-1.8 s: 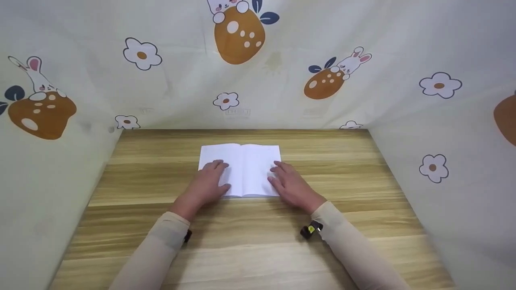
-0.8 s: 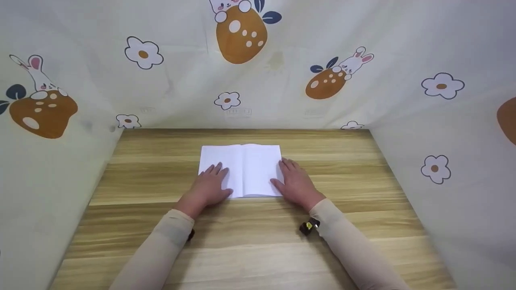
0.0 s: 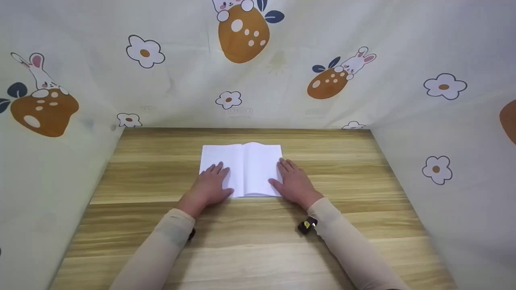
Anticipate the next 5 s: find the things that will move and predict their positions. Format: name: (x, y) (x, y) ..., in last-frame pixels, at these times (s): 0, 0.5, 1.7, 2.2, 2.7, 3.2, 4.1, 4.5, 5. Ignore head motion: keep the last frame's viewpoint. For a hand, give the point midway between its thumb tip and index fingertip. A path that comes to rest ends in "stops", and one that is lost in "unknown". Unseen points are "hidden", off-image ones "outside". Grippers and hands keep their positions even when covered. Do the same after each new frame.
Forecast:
right hand: (271, 173) (267, 174) (258, 174) (258, 174) (265, 169) (274, 169) (277, 174) stops

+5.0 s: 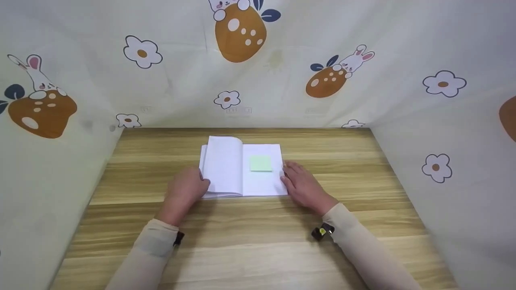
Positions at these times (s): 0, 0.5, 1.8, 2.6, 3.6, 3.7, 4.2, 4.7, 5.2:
light green sticky note: (260, 163) (260, 163) (260, 163) (260, 163) (256, 156) (257, 155) (266, 151) (287, 143) (311, 140)
right hand: (279, 174) (280, 175) (277, 178) (259, 169) (254, 159) (255, 158) (265, 149) (289, 143) (311, 143)

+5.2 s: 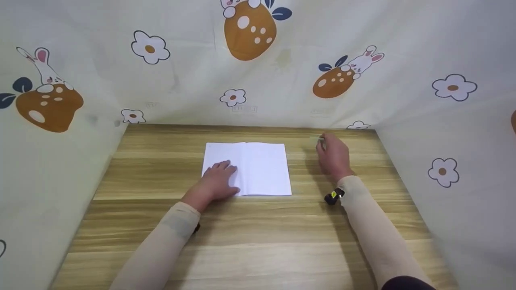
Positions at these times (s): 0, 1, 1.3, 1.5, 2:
light green sticky note: (317, 140) (308, 156) stops
right hand: (316, 143) (302, 163) (298, 157) stops

